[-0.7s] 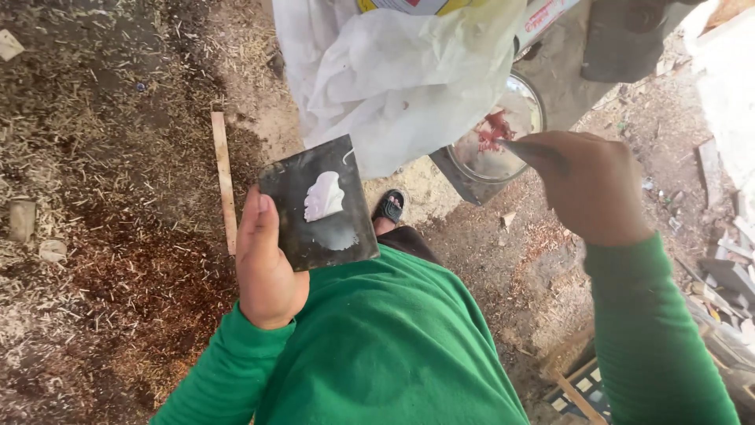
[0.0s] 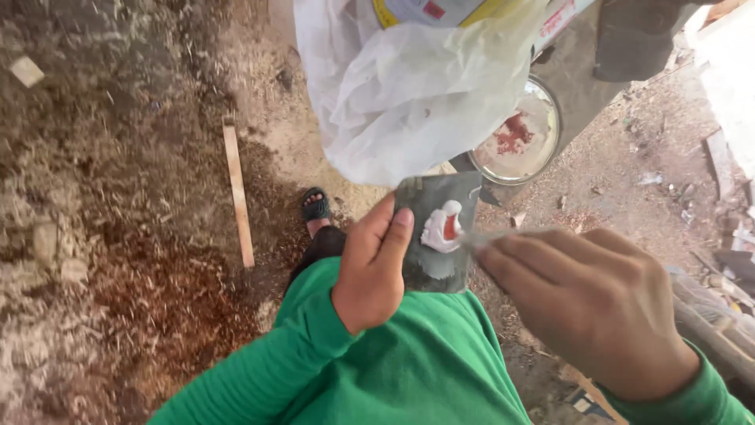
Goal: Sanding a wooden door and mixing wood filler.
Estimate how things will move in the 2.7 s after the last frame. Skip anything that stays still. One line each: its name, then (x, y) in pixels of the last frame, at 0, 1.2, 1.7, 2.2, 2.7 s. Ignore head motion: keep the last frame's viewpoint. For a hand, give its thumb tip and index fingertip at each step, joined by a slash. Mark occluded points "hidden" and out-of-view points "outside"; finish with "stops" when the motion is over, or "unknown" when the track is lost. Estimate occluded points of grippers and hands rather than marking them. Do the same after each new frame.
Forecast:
dark metal mixing plate with filler: (436, 231) (524, 375) outside outside outside
small flat putty spatula: (490, 238) (582, 409) outside outside outside
left hand: (407, 213)/(432, 190) (521, 353)/(529, 349) outside outside outside
right hand: (510, 269)/(481, 247) outside/(561, 415) outside outside outside

